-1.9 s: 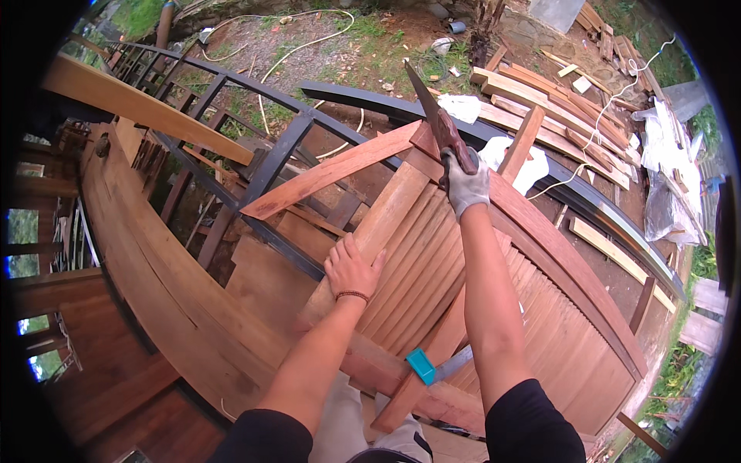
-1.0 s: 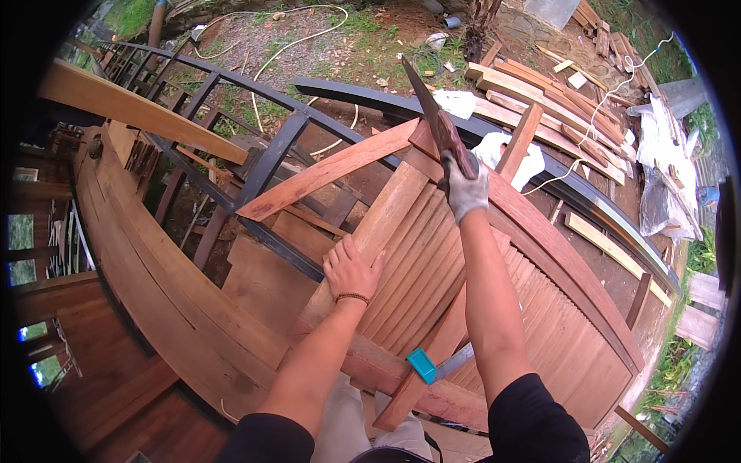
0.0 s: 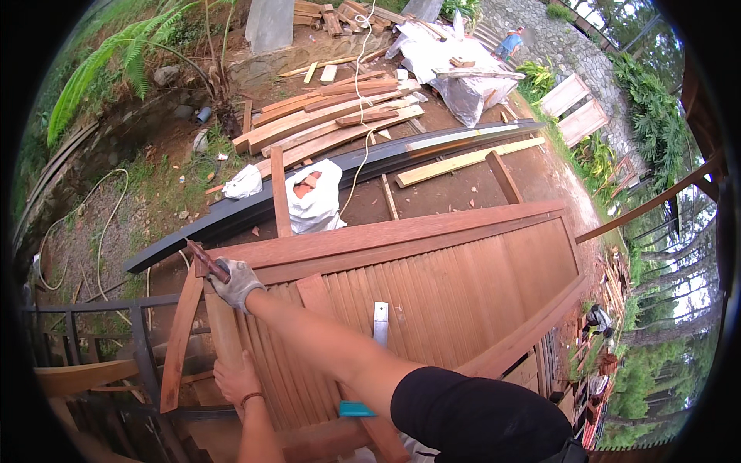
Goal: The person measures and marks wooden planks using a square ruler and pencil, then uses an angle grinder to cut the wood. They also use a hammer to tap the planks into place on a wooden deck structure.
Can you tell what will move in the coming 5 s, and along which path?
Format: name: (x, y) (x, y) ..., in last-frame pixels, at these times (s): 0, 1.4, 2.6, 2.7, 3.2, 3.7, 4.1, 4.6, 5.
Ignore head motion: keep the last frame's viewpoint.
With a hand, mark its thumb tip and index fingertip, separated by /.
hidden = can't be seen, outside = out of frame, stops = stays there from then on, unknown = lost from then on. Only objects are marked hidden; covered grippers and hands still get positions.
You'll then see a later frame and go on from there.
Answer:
hand saw with reddish-brown handle: (204, 258) (233, 279) (239, 286) (279, 311) (280, 308) (270, 301) (281, 312) (277, 309) (272, 306)
right hand: (211, 279)/(219, 274) (261, 308)/(267, 303) (281, 316)/(282, 312) (334, 355)/(332, 345) (332, 349)/(329, 341) (316, 338)/(310, 332) (337, 354)/(334, 348) (328, 349)/(325, 339) (323, 345)/(322, 336)

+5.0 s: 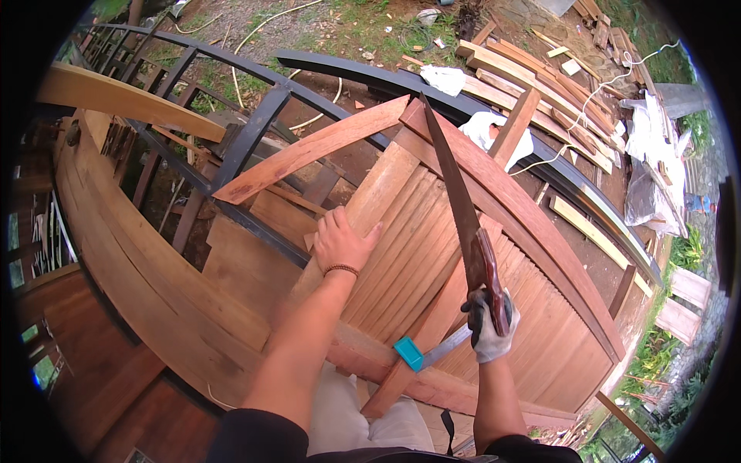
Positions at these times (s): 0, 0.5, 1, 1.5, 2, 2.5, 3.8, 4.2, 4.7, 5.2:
hand saw with reddish-brown handle: (467, 218) (464, 226) (458, 206) (457, 181) (460, 147) (465, 143) (493, 207) (498, 206) (483, 305) (347, 377)
triangular reddish wood offcut: hidden hidden hidden hidden hidden hidden (430, 107) (383, 268) (403, 299) (403, 299)
left hand: (377, 226)/(341, 211) (375, 225)/(339, 210) (362, 223)/(328, 207) (372, 222)/(338, 206) (386, 225)/(352, 209) (391, 224)/(356, 207) (423, 108)/(416, 100) (361, 240)/(357, 223) (262, 345)/(261, 342) (200, 369)/(199, 364)
right hand: (476, 293)/(477, 283) (474, 306)/(476, 296) (451, 272)/(458, 262) (454, 230)/(461, 227) (465, 197)/(466, 198) (467, 193)/(470, 193) (444, 277)/(460, 260) (451, 272)/(468, 258) (434, 351)/(445, 343) (317, 428)/(326, 422)

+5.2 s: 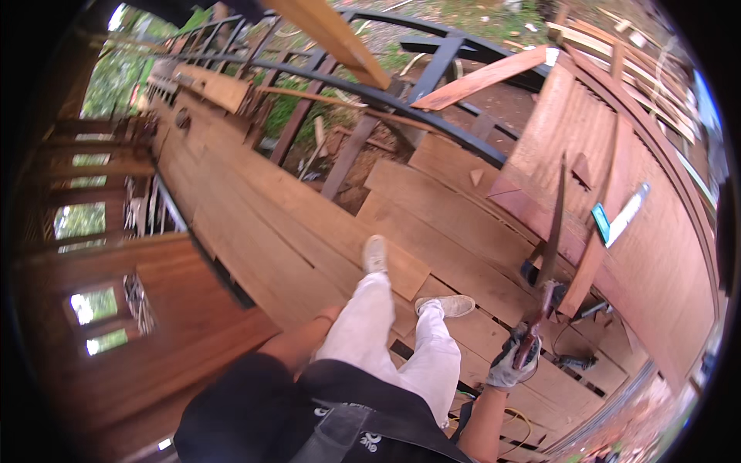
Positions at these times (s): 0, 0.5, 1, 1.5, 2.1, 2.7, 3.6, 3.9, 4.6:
hand saw with reddish-brown handle: (549, 260) (502, 249) (478, 239) (465, 230) (439, 217) (434, 209) (458, 204) (449, 201) (428, 200)
left hand: (348, 317)/(346, 315) (279, 274)/(277, 274) (306, 220)/(306, 222) (500, 167)/(507, 155) (521, 194)/(541, 170) (519, 182)/(539, 164) (519, 178)/(541, 166) unknown
right hand: (515, 337)/(522, 330) (463, 291)/(467, 291) (425, 268)/(424, 267) (405, 254)/(407, 253) (376, 222)/(378, 226) (365, 208)/(375, 217) (390, 205)/(401, 212) (388, 206)/(396, 213) (357, 210)/(368, 216)

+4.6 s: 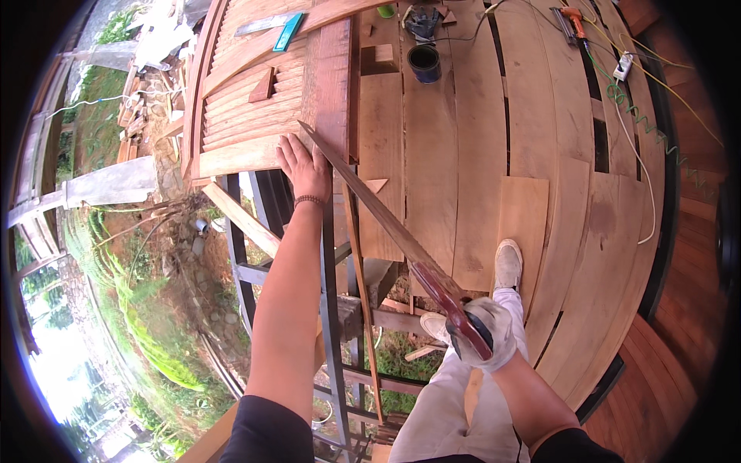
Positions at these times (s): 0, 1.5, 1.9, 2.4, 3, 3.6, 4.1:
hand saw with reddish-brown handle: (396, 237) (392, 231) (422, 226) (387, 173) (416, 206) (382, 167) (355, 139)
left hand: (316, 151)/(291, 137) (331, 146)/(303, 134) (323, 159)/(301, 129) (324, 157)/(308, 126) (315, 167)/(303, 131) (320, 161)/(305, 124) (321, 162)/(304, 125)
right hand: (448, 326)/(448, 312) (443, 300)/(444, 292) (458, 304)/(467, 296) (440, 254)/(447, 250) (458, 279)/(463, 271) (433, 240)/(437, 239) (413, 220)/(421, 218)

